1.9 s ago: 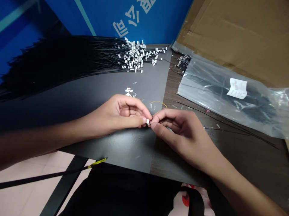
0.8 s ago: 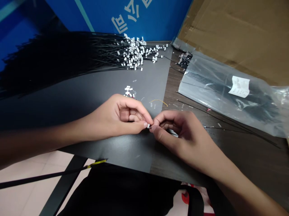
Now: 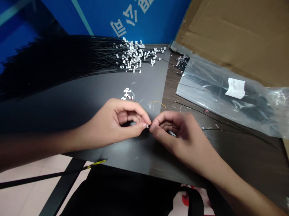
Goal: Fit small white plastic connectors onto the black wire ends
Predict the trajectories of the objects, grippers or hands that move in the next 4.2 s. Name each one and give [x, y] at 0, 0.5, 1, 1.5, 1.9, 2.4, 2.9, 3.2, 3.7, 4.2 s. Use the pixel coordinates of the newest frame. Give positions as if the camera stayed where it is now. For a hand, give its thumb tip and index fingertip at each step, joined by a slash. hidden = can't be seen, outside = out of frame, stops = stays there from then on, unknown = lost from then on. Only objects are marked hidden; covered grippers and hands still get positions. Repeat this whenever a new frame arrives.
thin black wire: [204, 129] [174, 132] [175, 132] [174, 132] [203, 128] [175, 127] [201, 123] [204, 121] [213, 118] [166, 162]
small white plastic connector: [147, 126] [148, 125] [148, 124] [148, 126] [147, 125] [148, 120] [146, 122] [147, 118] [144, 115] [117, 84]
thin black wire: [225, 123] [225, 123] [225, 123] [225, 123] [225, 123] [225, 123] [225, 123] [225, 123] [225, 123] [237, 123]
left hand: [147, 130]/[149, 129] [148, 128]/[150, 128] [148, 129]/[150, 127] [148, 131]/[151, 129] [148, 132]/[150, 128] [147, 129]/[151, 121] [146, 127]/[148, 124] [147, 124]/[149, 120] [144, 121]/[150, 117] [126, 77]/[113, 99]
right hand: [150, 134]/[151, 137] [153, 130]/[153, 135] [154, 128]/[154, 135] [152, 131]/[152, 135] [151, 131]/[150, 134] [154, 124]/[152, 127] [153, 123]/[148, 130] [154, 122]/[148, 125] [150, 121]/[146, 122] [184, 100]/[180, 105]

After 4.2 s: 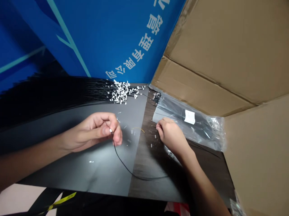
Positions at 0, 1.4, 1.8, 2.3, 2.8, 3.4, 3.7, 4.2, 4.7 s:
thin black wire: [192, 144] [188, 147] [184, 151] [181, 161] [174, 160] [158, 147] [157, 151] [174, 163] [174, 163]
small white plastic connector: hidden [116, 125] [135, 138] [135, 143] [133, 139] [133, 139] stops
left hand: [117, 131]/[107, 136] [113, 128]/[117, 128] [133, 137]/[137, 138] [133, 141]/[133, 146] [134, 146]/[136, 138] [134, 143]/[136, 141] [134, 143]/[135, 141] [136, 144]/[138, 138] [136, 142]/[138, 138]
right hand: [159, 126]/[157, 130] [154, 126]/[150, 125] [151, 127]/[148, 127] [148, 130]/[144, 130] [141, 138]/[137, 137] [140, 140]/[135, 140] [139, 141]/[135, 142] [139, 141]/[139, 148] [137, 142]/[139, 148]

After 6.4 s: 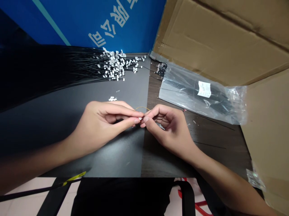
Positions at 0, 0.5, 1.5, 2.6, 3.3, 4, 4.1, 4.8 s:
thin black wire: [195, 142] [196, 143] [197, 143] [198, 144] [198, 143] [197, 142] [198, 143] [173, 154]
small white plastic connector: [140, 119] [140, 118] [139, 118] [140, 118] [140, 122] [141, 119] [140, 120] [131, 112]
thin black wire: [199, 115] [199, 115] [199, 115] [199, 115] [199, 115] [199, 115] [199, 115] [211, 117]
left hand: [139, 120]/[146, 119] [139, 120]/[145, 119] [138, 119]/[140, 121] [139, 121]/[148, 118] [138, 121]/[147, 124] [138, 121]/[146, 118] [138, 122]/[145, 122] [140, 114]/[132, 120]
right hand: [141, 121]/[146, 126] [141, 120]/[145, 124] [139, 122]/[143, 124] [142, 122]/[146, 127] [141, 125]/[144, 130] [143, 122]/[144, 128] [142, 123]/[144, 129] [168, 104]/[164, 106]

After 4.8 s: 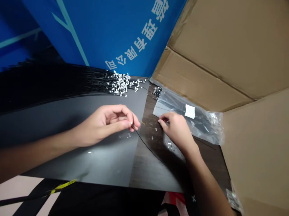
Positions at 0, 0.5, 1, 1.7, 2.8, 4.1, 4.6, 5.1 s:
thin black wire: [158, 158] [84, 165] hidden hidden hidden hidden hidden hidden
small white plastic connector: [132, 124] [102, 72] hidden hidden hidden hidden hidden hidden
thin black wire: [193, 136] [187, 133] [189, 133] [183, 134] [175, 139] [171, 143] stops
left hand: [138, 126]/[132, 130] [115, 74]/[105, 80] [112, 68]/[115, 69] [117, 116]/[119, 121] [132, 141]/[133, 134] [135, 140]/[138, 134] [134, 135]/[136, 135] [135, 137]/[136, 135]
right hand: [161, 120]/[157, 122] [154, 115]/[150, 115] [156, 113]/[149, 114] [152, 120]/[144, 119] [140, 134]/[137, 134] [134, 139]/[136, 142] stops

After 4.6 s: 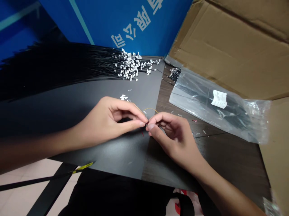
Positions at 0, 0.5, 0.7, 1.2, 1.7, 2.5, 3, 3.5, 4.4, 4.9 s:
left hand: [146, 124]/[149, 125] [147, 127]/[149, 124] [148, 127]/[150, 124] [148, 127]/[149, 127] [147, 129]/[149, 128] [145, 130]/[152, 130] [144, 128]/[152, 128] [149, 130]/[152, 129] [147, 128]/[150, 128] [147, 128]/[151, 125]
right hand: [146, 128]/[149, 132] [146, 128]/[150, 134] [146, 127]/[149, 134] [146, 129]/[149, 135] [146, 133]/[149, 135] [146, 135]/[150, 141] [144, 136]/[147, 138] [144, 135]/[148, 139] [145, 129]/[148, 134] [150, 128]/[149, 134]

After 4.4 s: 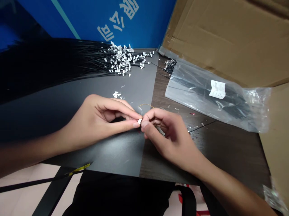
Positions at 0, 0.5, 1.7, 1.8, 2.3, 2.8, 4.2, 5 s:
thin black wire: [191, 131] [192, 130] [196, 130] [196, 130] [193, 130] [193, 131] [198, 132] [198, 133]
small white plastic connector: [140, 121] [139, 119] [137, 116] [137, 116] [138, 118] [139, 121] stops
left hand: [140, 125]/[143, 125] [140, 125]/[143, 122] [137, 121]/[139, 119] [138, 121]/[141, 118] [138, 123]/[142, 120] [139, 126]/[142, 122] [139, 125]/[139, 124] [138, 126]/[139, 125]
right hand: [138, 127]/[142, 132] [143, 125]/[142, 132] [144, 126]/[140, 131] [145, 126]/[140, 131] [138, 124]/[144, 131] [134, 132]/[143, 132] [136, 129]/[144, 131] [137, 132]/[146, 134]

